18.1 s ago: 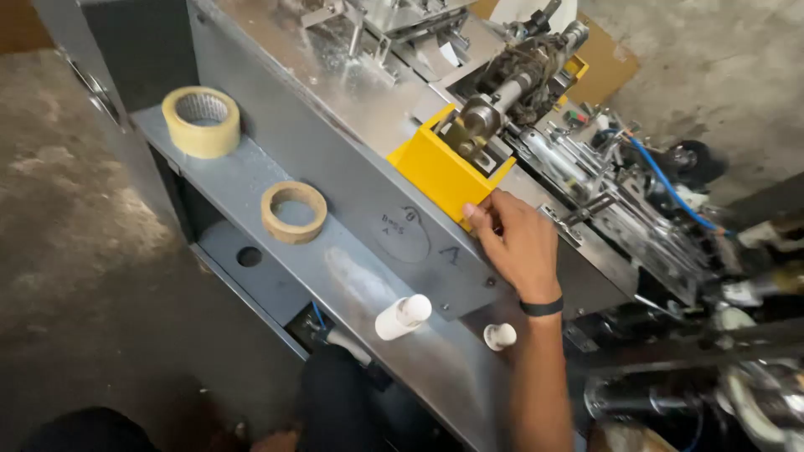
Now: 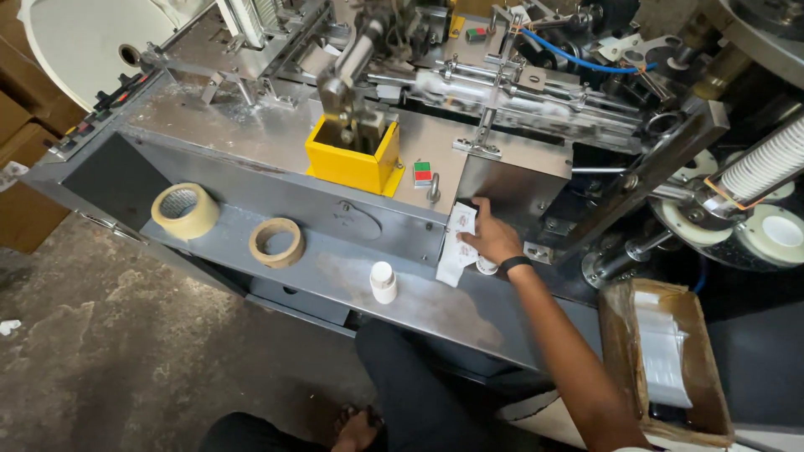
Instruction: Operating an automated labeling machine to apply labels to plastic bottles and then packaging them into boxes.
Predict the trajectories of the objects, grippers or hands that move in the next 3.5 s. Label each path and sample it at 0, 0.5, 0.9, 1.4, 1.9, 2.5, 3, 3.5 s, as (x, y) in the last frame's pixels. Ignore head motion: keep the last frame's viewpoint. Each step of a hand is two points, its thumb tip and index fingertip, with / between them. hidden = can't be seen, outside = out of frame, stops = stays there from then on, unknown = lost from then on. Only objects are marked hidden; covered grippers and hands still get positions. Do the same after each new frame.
bunch of flat white printed paper blanks: (457, 245) (453, 256) (448, 273) (412, 382) (393, 397) (399, 375) (410, 379) outside
left hand: (381, 424)/(369, 414) (384, 417)/(372, 415) (383, 415)/(373, 402) (368, 363)/(368, 356) (386, 389)/(381, 385) (385, 371)/(380, 356) (368, 350)/(376, 342) (424, 249)/(430, 246)
right hand: (459, 235)/(477, 203) (456, 249)/(470, 220) (427, 333)/(440, 279) (415, 370)/(417, 347) (387, 381)/(388, 373) (378, 354)/(370, 361) (411, 368)/(403, 362) outside

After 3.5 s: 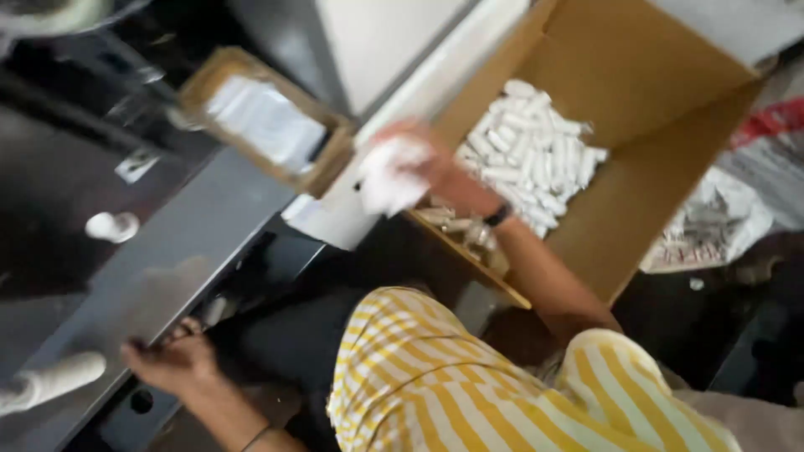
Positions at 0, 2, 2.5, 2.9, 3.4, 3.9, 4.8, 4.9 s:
long stack of white paper cups: hidden hidden outside outside outside outside (210, 421) (210, 419)
stack of white paper cups: hidden hidden hidden hidden (86, 448) (142, 448) (134, 451) (134, 451)
left hand: (124, 353)/(133, 331) (225, 440)/(229, 428) outside outside/(219, 443) outside outside outside outside

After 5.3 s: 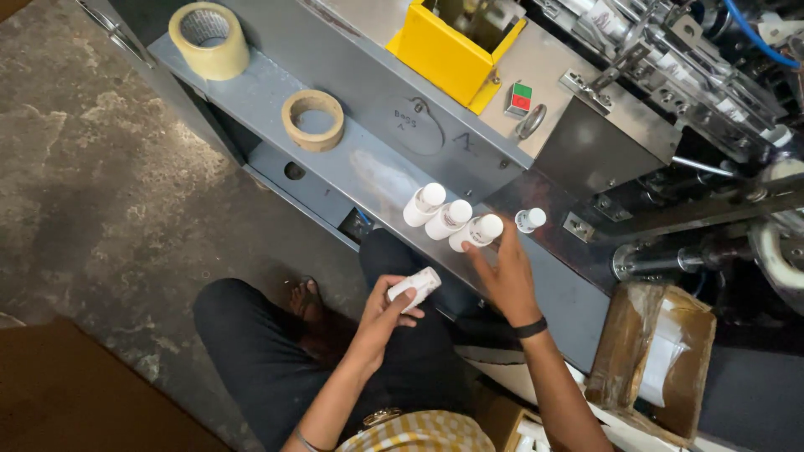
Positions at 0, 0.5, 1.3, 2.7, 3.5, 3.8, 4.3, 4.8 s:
short stack of white paper cups: (413, 288) (426, 285) (541, 208) stops
small stack of printed paper cups: hidden hidden hidden outside outside (464, 278) (524, 266) (467, 273)
left hand: (408, 291)/(408, 285) (421, 287)/(424, 283) (455, 302)/(465, 296) (394, 313)/(381, 314) (421, 301)/(413, 287) (432, 283)/(434, 247) (410, 262)/(415, 264) (431, 279)/(445, 289)
right hand: (464, 246)/(490, 215) (486, 237)/(507, 213) (531, 207)/(549, 202) outside (653, 233)/(735, 189) (443, 297)/(456, 255) (494, 280)/(519, 239) (448, 289)/(457, 255)

